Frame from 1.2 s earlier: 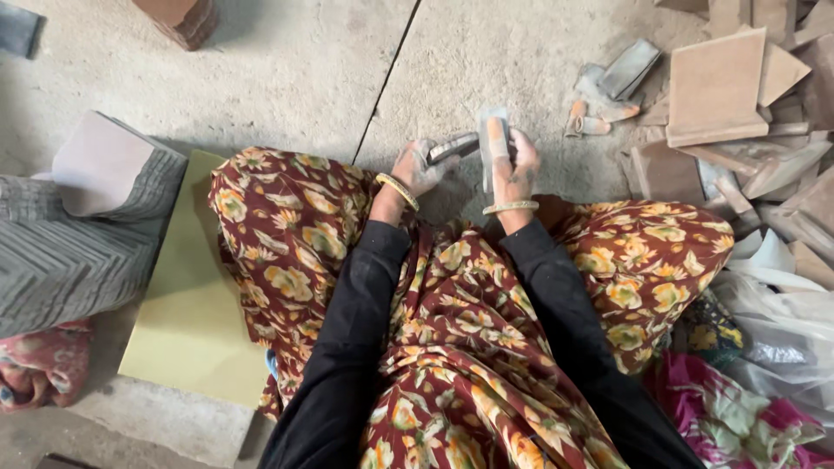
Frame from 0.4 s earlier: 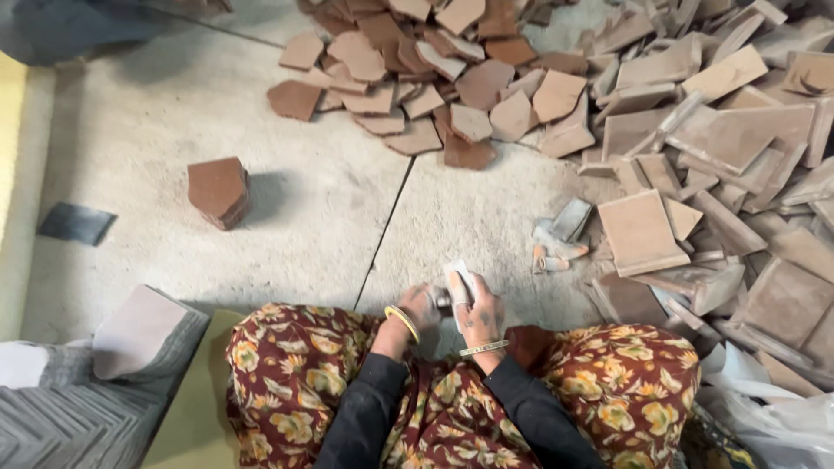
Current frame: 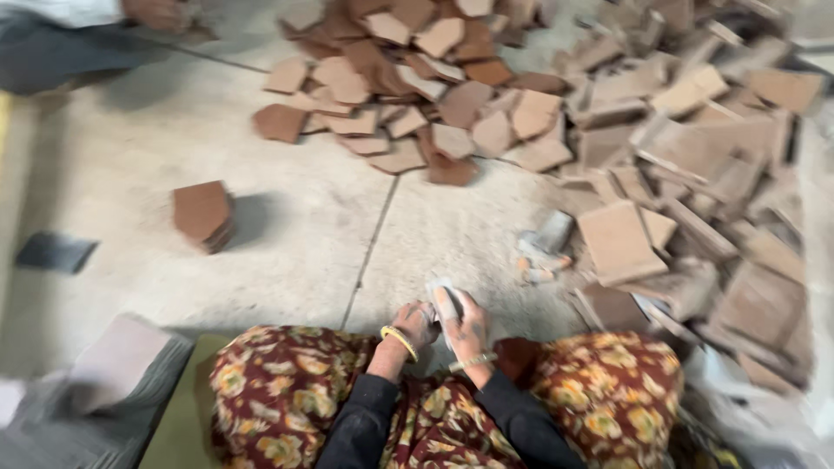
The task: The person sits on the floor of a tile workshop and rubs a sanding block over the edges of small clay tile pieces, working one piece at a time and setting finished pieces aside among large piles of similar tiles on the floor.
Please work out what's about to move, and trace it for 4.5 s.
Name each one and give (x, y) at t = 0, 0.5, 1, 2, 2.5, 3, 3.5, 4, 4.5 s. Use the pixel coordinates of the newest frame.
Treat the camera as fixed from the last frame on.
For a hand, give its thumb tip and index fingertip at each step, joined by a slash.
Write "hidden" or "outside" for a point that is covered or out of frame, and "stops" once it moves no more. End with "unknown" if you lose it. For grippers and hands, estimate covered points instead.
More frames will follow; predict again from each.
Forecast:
grey sanding block: (442, 294) (441, 300) (439, 301) (460, 293) (449, 295) (457, 292) stops
left hand: (438, 323)/(435, 312) (431, 326)/(419, 326) (425, 328)/(420, 325) (433, 326)/(437, 309) (425, 326)/(430, 308) (438, 319)/(442, 300) (445, 318)/(448, 298) (436, 327)/(441, 308) (449, 330)/(449, 301)
right hand: (446, 306)/(446, 288) (444, 312)/(454, 289) (447, 309)/(456, 291) (464, 306)/(474, 289) (456, 308)/(464, 289) (463, 302)/(465, 285) (465, 303)/(471, 286) (459, 299)/(461, 291) (464, 299)/(464, 289)

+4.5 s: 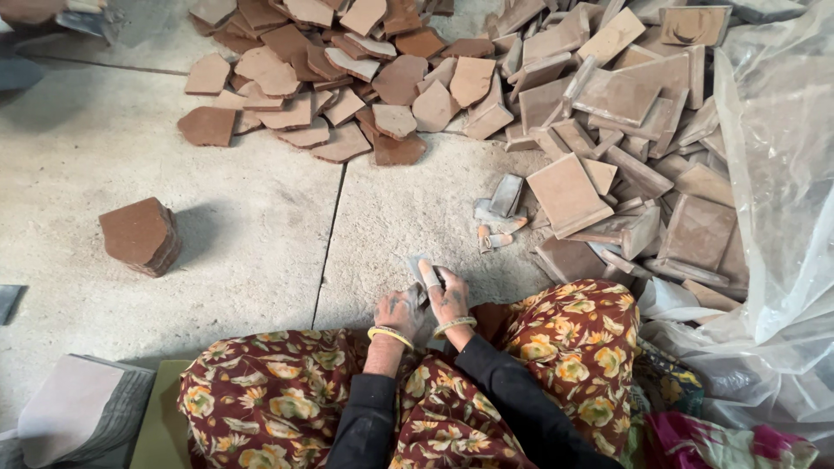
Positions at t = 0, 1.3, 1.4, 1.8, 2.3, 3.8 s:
grey sanding block: (422, 274) (432, 280) (432, 280) (421, 292) (406, 295) (412, 278)
small dark clay tile piece: (418, 297) (404, 297) (403, 295) (397, 298) (397, 312) (413, 303)
left hand: (422, 310)/(418, 282) (411, 314)/(400, 287) (411, 313)/(399, 285) (404, 308)/(398, 292) (403, 324)/(390, 302) (412, 318)/(404, 300)
right hand: (430, 277)/(429, 268) (424, 270)/(426, 267) (426, 273)/(428, 270) (423, 287)/(418, 271) (410, 294)/(415, 277) (425, 284)/(425, 268)

